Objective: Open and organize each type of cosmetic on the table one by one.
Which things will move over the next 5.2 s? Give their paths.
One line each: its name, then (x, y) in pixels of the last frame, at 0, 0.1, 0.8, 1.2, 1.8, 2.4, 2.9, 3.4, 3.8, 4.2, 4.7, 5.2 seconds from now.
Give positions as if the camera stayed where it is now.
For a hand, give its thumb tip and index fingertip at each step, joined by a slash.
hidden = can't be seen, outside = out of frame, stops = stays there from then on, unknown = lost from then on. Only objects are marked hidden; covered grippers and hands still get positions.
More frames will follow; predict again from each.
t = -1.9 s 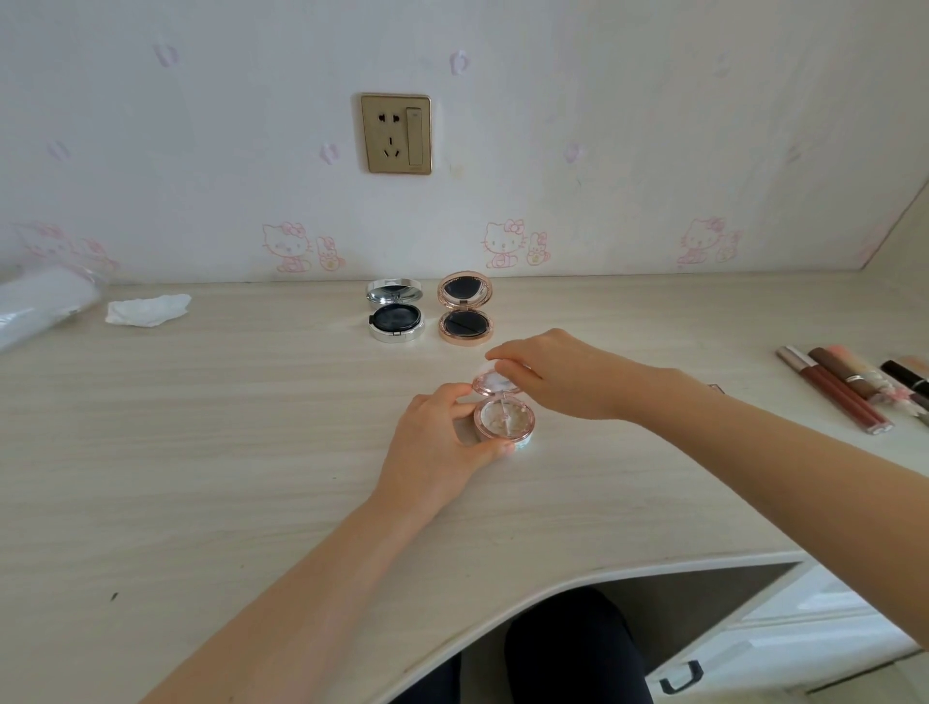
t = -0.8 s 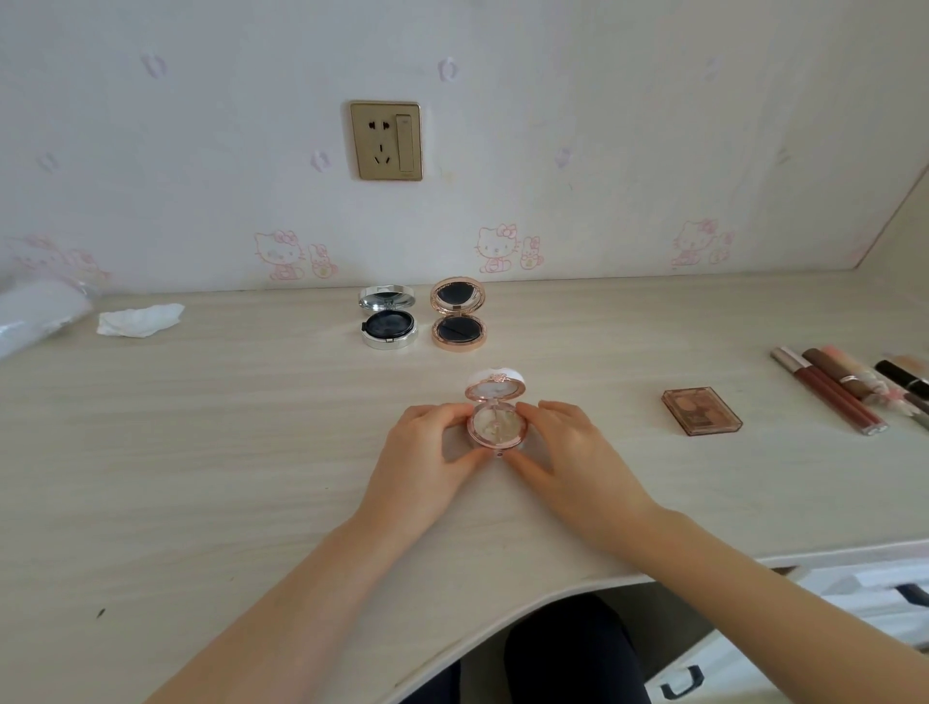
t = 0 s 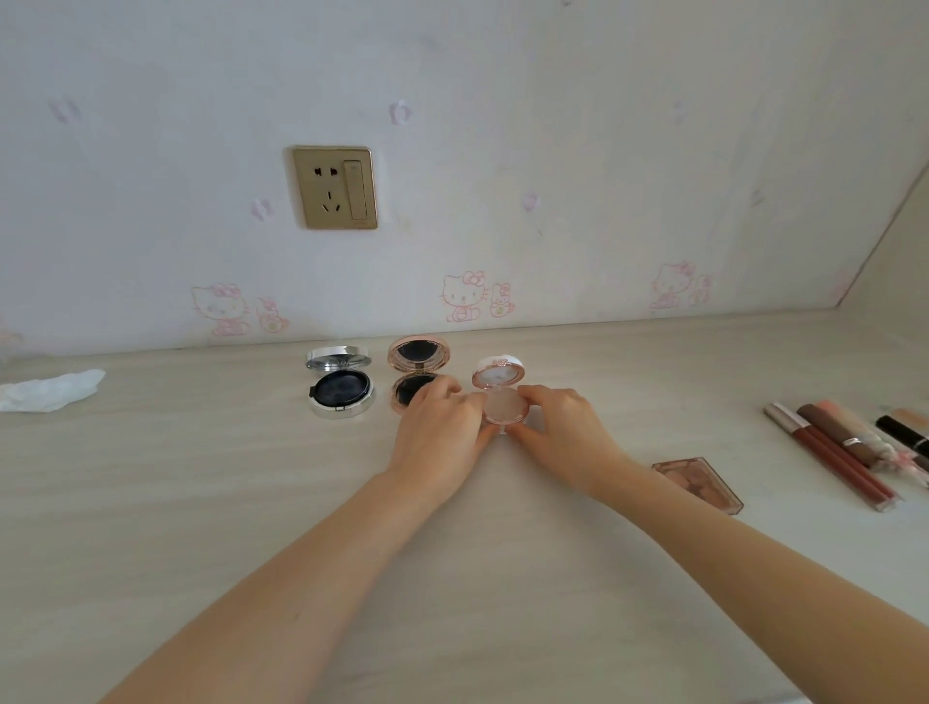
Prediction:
small round white and rose-gold compact: (502, 395) (503, 390) (496, 375) stops
brown four-shade eyeshadow palette: (700, 485) (700, 485) (700, 485) (701, 488) (702, 493) (706, 488) (664, 494) (516, 512) (461, 528) (441, 515) (442, 523) (448, 527)
left hand: (499, 419)/(486, 407) (498, 413)/(483, 405) (491, 397)/(473, 380) (532, 433)/(516, 398) (686, 478)/(640, 443) (695, 495)/(669, 451) (639, 500)/(615, 445) (498, 498)/(496, 484) (450, 510)/(449, 502) (413, 486)/(451, 483) (418, 505)/(455, 495) (419, 505)/(433, 486)
right hand: (510, 418)/(512, 416) (510, 413)/(513, 412) (508, 400)/(513, 386) (599, 425)/(598, 391) (745, 490)/(741, 495) (729, 494)/(717, 489) (695, 493)/(681, 449) (546, 502)/(527, 453) (477, 538)/(455, 472) (436, 545)/(443, 459) (439, 553)/(437, 479) (464, 490)/(441, 464)

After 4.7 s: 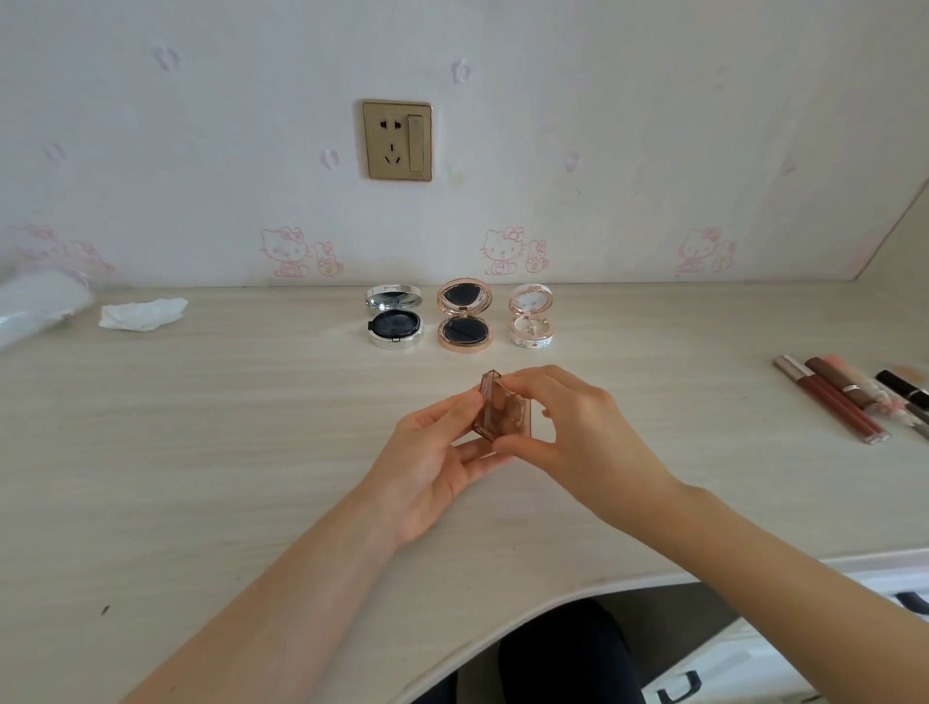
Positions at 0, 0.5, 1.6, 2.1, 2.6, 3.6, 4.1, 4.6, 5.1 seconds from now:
brown four-shade eyeshadow palette: (504, 409) (505, 417) (508, 426) (507, 426) (509, 424) (420, 388) (397, 375) (395, 372) (386, 369)
left hand: (481, 400)/(508, 398) (477, 406)/(486, 395) (491, 446)/(491, 418) (490, 446)/(491, 416) (492, 446)/(499, 418) (401, 404)/(405, 383) (374, 392)/(380, 373) (380, 393)/(383, 368) (563, 404)/(571, 381)
right hand: (496, 439)/(495, 383) (517, 391)/(497, 373) (503, 375)/(509, 397) (503, 373)/(488, 376) (548, 410)/(547, 372) (449, 400)/(438, 378) (417, 385)/(413, 361) (461, 394)/(457, 363) (650, 422)/(638, 388)

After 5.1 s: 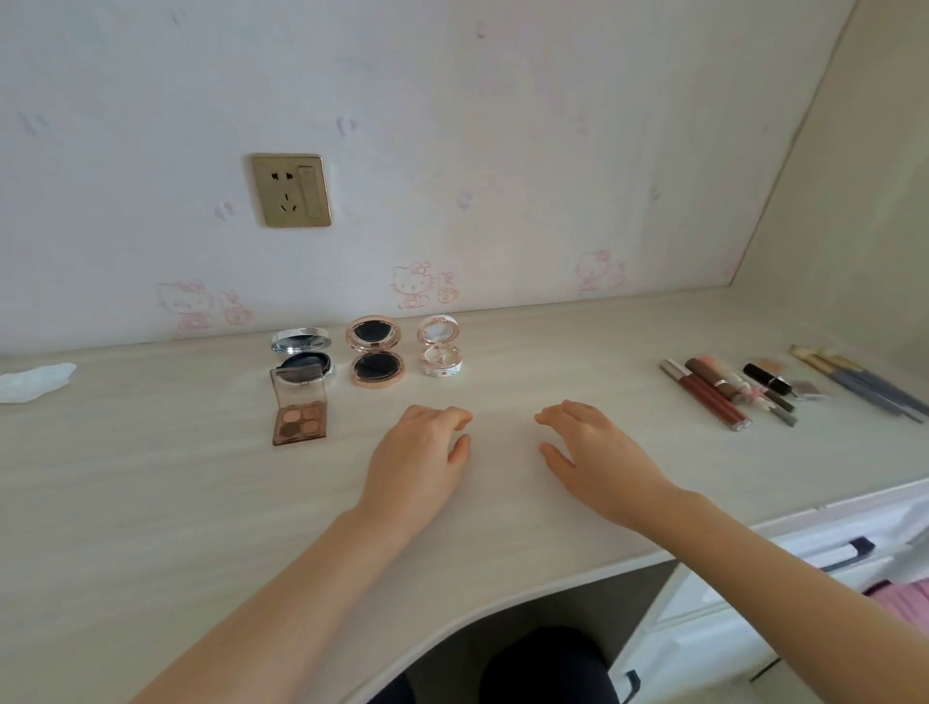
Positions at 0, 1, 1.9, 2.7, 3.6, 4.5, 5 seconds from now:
orange single eyeshadow in clear square case: (769, 366) (769, 366) (771, 361) (777, 329) (606, 382) (458, 431) (463, 433)
left hand: (461, 429)/(469, 406) (694, 358)/(700, 360) (762, 359)/(737, 361) (769, 328)/(761, 319) (592, 365)/(613, 379) (439, 413)/(472, 424) (445, 418)/(473, 419)
right hand: (543, 437)/(533, 405) (767, 396)/(762, 381) (771, 358)/(802, 391) (780, 322)/(797, 324) (628, 370)/(621, 367) (438, 458)/(448, 406) (443, 462)/(460, 410)

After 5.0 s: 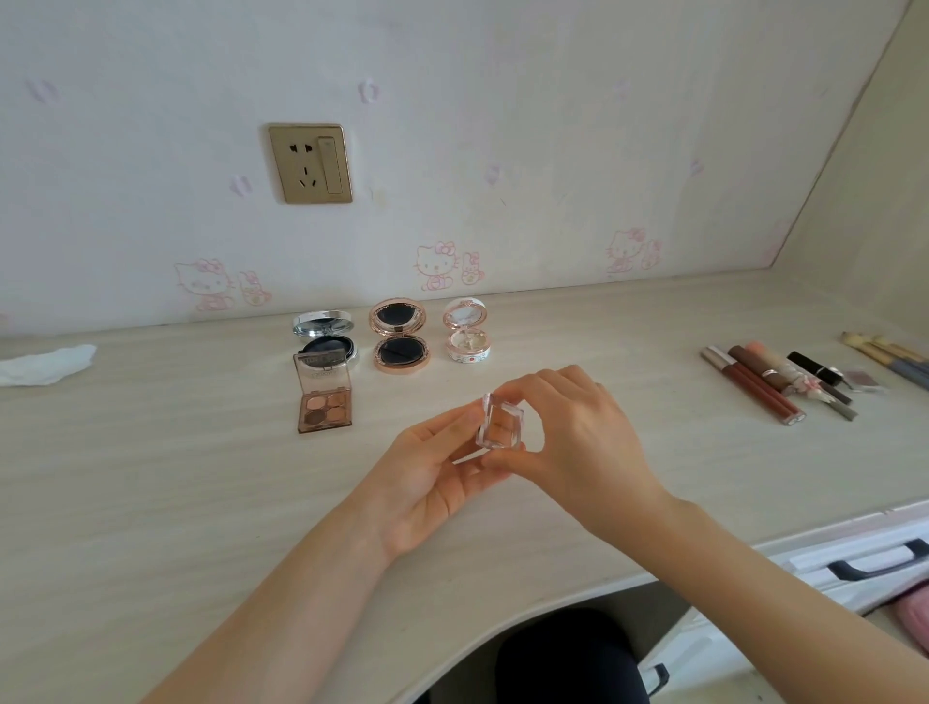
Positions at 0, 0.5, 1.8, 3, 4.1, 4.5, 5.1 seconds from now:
orange single eyeshadow in clear square case: (501, 425) (493, 410) (482, 421) (427, 455) (412, 418) (407, 402) (407, 402)
left hand: (482, 410)/(511, 411) (500, 437)/(490, 382) (468, 415)/(489, 405) (411, 478)/(412, 474) (395, 445)/(390, 439) (391, 426)/(385, 423) (394, 425)/(392, 411)
right hand: (480, 457)/(497, 401) (497, 386)/(492, 397) (500, 409)/(473, 386) (418, 410)/(402, 409) (429, 423)/(434, 411) (422, 405)/(430, 400) (433, 405)/(435, 383)

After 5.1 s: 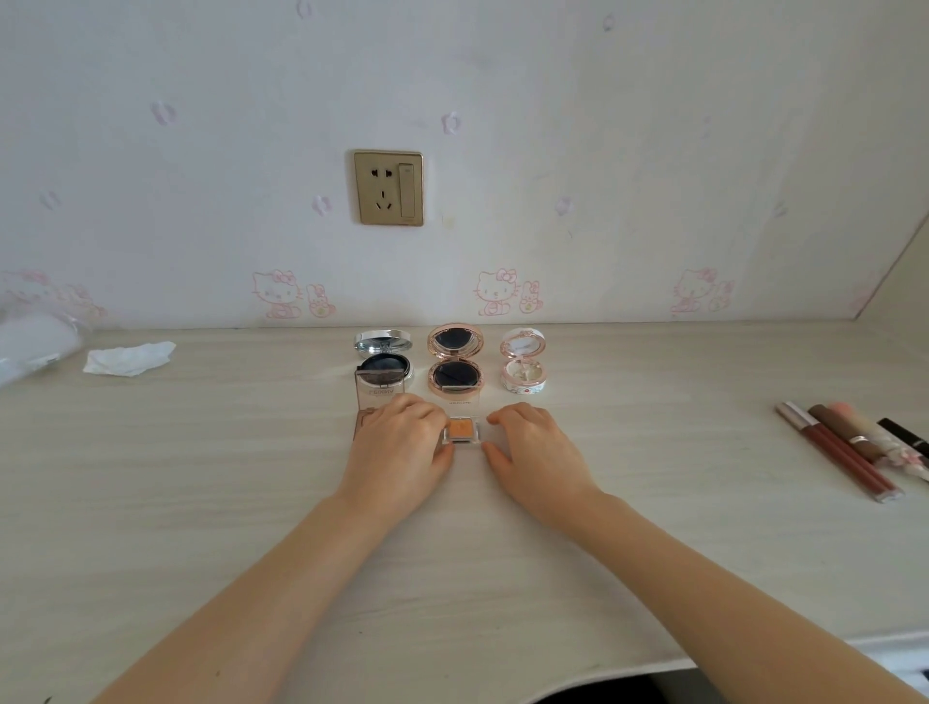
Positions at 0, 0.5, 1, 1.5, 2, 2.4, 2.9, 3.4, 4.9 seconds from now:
mauve single eyeshadow in clear square case: outside outside outside outside outside outside outside (751, 459) (511, 473)
left hand: (446, 452)/(445, 437) (594, 452)/(599, 431) (801, 466)/(803, 446) outside outside/(913, 441) outside outside (729, 447)/(732, 440) (491, 446)/(514, 451)
right hand: (487, 435)/(489, 412) (645, 455)/(640, 417) (913, 487)/(902, 458) outside outside outside outside (770, 463)/(779, 441) (492, 498)/(506, 444)

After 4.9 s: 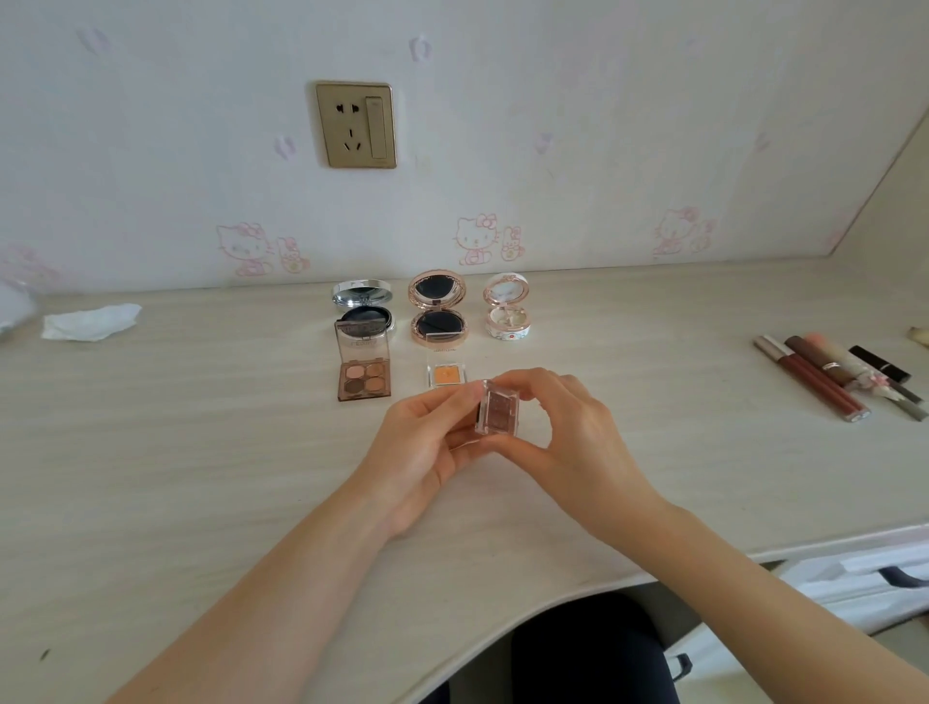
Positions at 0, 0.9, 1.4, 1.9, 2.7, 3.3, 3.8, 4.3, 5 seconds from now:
mauve single eyeshadow in clear square case: (499, 411) (497, 404) (500, 393) (504, 413) (511, 412) (545, 382) (537, 381) (528, 371) (524, 370)
left hand: (479, 384)/(502, 390) (497, 410)/(486, 374) (484, 389)/(504, 390) (489, 406)/(505, 398) (491, 398)/(511, 400) (533, 395)/(543, 382) (523, 403)/(524, 393) (511, 388)/(512, 388) (507, 387)/(507, 382)
right hand: (482, 436)/(494, 383) (506, 380)/(492, 415) (500, 410)/(495, 375) (497, 438)/(493, 384) (530, 374)/(516, 368) (542, 347)/(530, 349) (529, 349)/(518, 346) (518, 335)/(506, 328) (545, 395)/(536, 374)

